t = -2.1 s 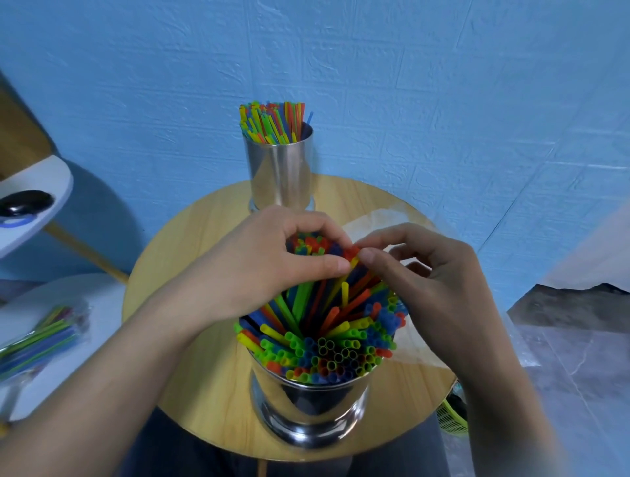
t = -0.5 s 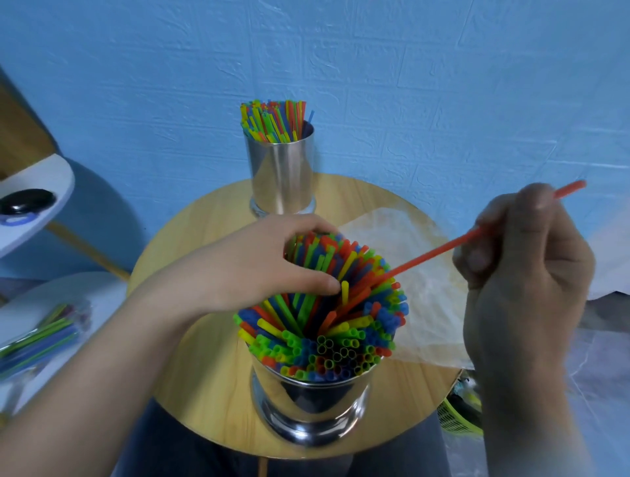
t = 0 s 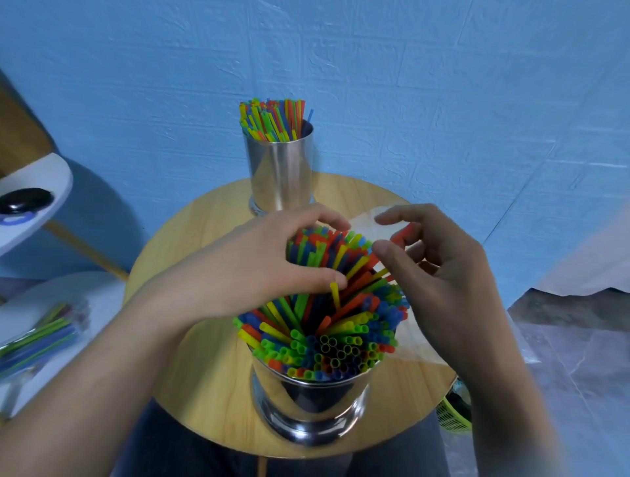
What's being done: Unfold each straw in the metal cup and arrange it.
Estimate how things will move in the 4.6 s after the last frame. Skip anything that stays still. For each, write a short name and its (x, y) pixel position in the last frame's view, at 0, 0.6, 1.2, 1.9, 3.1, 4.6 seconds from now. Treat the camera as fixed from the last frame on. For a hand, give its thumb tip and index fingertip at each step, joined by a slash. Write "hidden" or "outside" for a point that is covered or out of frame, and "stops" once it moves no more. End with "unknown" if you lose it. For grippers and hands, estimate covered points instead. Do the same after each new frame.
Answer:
yellow and green straw pair: hidden (353, 252) (352, 250) (311, 185) (377, 249) hidden
left hand: (351, 278)/(359, 230) (350, 262)/(350, 250) (360, 257)/(354, 252) (263, 100)/(265, 98) (316, 261)/(328, 240) (340, 213)/(338, 207)
right hand: (377, 243)/(376, 232) (367, 250)/(358, 262) (370, 254)/(359, 257) (372, 249)/(357, 235) (373, 243)/(387, 212) (360, 249)/(349, 253)

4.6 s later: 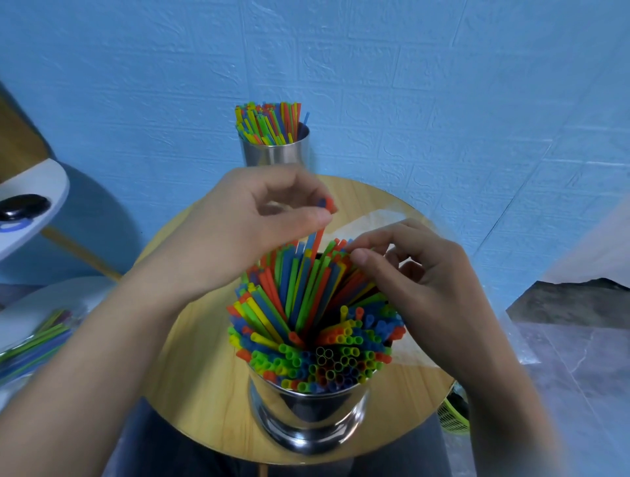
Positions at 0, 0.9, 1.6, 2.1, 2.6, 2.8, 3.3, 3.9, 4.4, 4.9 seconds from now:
red plastic straw: (318, 239) (251, 169) (399, 237) (358, 261) hidden hidden hidden hidden hidden hidden
blue plastic straw: hidden hidden hidden hidden hidden hidden (349, 239) (284, 172) (453, 226) (367, 255)
left hand: (335, 218)/(333, 212) (214, 112)/(213, 91) (328, 281)/(328, 241) (334, 286)/(341, 230) (328, 261)/(333, 236) (331, 262)/(339, 241) (350, 257)/(354, 230) (240, 125)/(235, 110) (339, 235)/(338, 206) (336, 271)/(331, 239)
right hand: (356, 254)/(345, 258) (356, 261)/(348, 235) (404, 218)/(395, 238) (368, 236)/(361, 223) (356, 253)/(337, 254) (348, 249)/(334, 250) (346, 243)/(348, 248) (352, 253)/(353, 231) (498, 185)/(464, 217) (363, 247)/(371, 215)

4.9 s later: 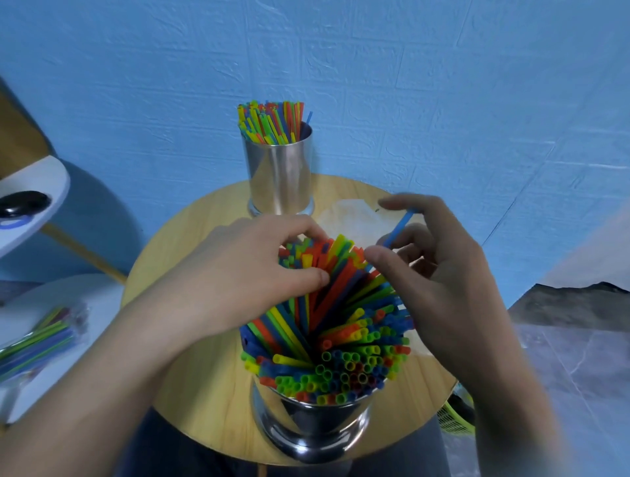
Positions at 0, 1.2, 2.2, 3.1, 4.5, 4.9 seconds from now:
yellow plastic straw: hidden (346, 249) (312, 179) (453, 229) hidden hidden
left hand: (341, 272)/(335, 239) (351, 254)/(349, 249) (256, 133)/(252, 130) (325, 274)/(347, 248) (346, 259)/(342, 256) (352, 262)/(347, 261)
right hand: (368, 248)/(377, 216) (352, 253)/(355, 256) (357, 253)/(360, 220) (505, 187)/(473, 231) (368, 242)/(351, 255) (357, 255)/(353, 260)

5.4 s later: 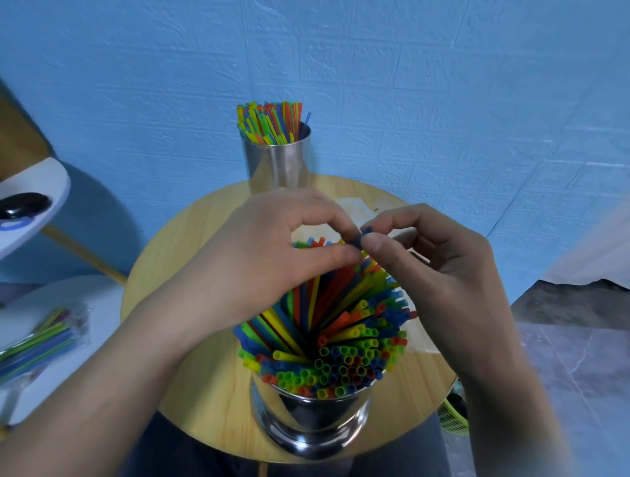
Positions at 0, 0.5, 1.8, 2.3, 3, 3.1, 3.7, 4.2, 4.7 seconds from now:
blue plastic straw: (358, 240) (279, 171) (365, 253) hidden hidden hidden hidden hidden hidden
red plastic straw: hidden hidden hidden hidden hidden hidden (332, 267) (340, 253) (341, 255)
left hand: (364, 252)/(365, 243) (229, 121)/(215, 82) (339, 279)/(345, 229) (334, 261)/(340, 254) (329, 260)/(327, 260) (332, 262)/(335, 256) (335, 255)/(331, 255) stops
right hand: (368, 242)/(367, 246) (356, 255)/(355, 231) (367, 246)/(367, 239) (361, 244)/(342, 248) (359, 259)/(349, 260) (358, 258)/(347, 260) (351, 255)/(345, 259) (349, 255)/(350, 261) (353, 256)/(343, 256)

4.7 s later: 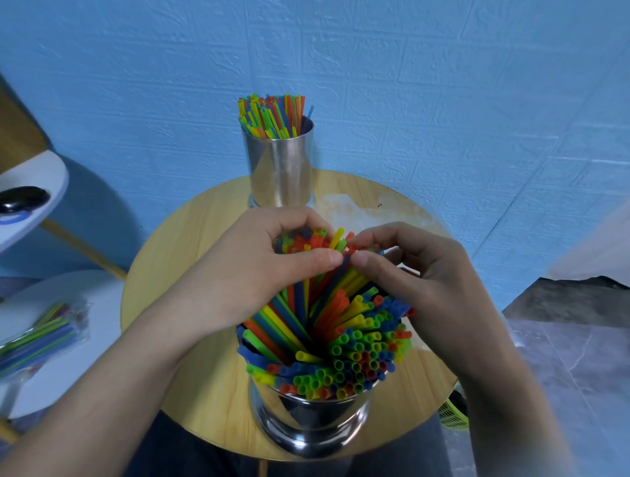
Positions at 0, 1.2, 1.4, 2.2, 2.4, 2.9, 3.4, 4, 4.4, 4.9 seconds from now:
red plastic straw: (346, 253) (358, 253) (365, 247) hidden hidden hidden hidden hidden hidden hidden
green plastic straw: hidden hidden hidden (348, 257) (344, 260) (339, 244) (373, 206) (387, 241) (359, 266) hidden
left hand: (342, 254)/(338, 251) (353, 252)/(345, 242) (345, 247)/(344, 237) (339, 248)/(330, 239) (341, 249)/(336, 238) (365, 221)/(362, 218) (288, 177)/(286, 173) (347, 278)/(355, 241) (344, 268)/(346, 239) (357, 270)/(346, 248)
right hand: (360, 254)/(349, 253) (370, 246)/(375, 244) (383, 234)/(390, 224) (374, 245)/(359, 249) (365, 243)/(356, 250) (375, 223)/(376, 236) (400, 222)/(395, 211) (379, 230)/(380, 243) (388, 224)/(364, 238) (388, 241)/(365, 245)

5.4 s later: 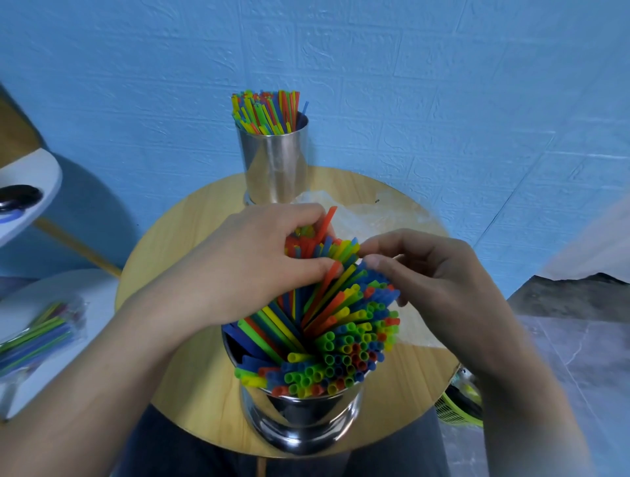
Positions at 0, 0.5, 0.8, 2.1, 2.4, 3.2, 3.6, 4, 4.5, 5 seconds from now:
yellow plastic straw: hidden hidden (356, 251) (352, 181) (460, 202) (350, 264) hidden hidden hidden hidden
red plastic straw: (324, 229) (324, 229) (324, 229) (324, 229) (324, 229) (324, 229) (295, 175) (436, 204) (389, 242) hidden
left hand: (346, 262)/(333, 247) (345, 260)/(332, 246) (345, 261)/(338, 248) (273, 146)/(268, 151) (347, 231)/(341, 220) (355, 222)/(359, 214) (215, 77)/(220, 72) (309, 190)/(309, 192) (311, 261)/(318, 240) (307, 256)/(315, 240)
right hand: (374, 259)/(356, 260) (374, 264)/(359, 268) (367, 258)/(361, 256) (414, 218)/(399, 199) (507, 185)/(492, 195) (376, 234)/(364, 232) (367, 244)/(358, 227) (488, 195)/(462, 200) (392, 220)/(380, 239) (375, 233)/(345, 245)

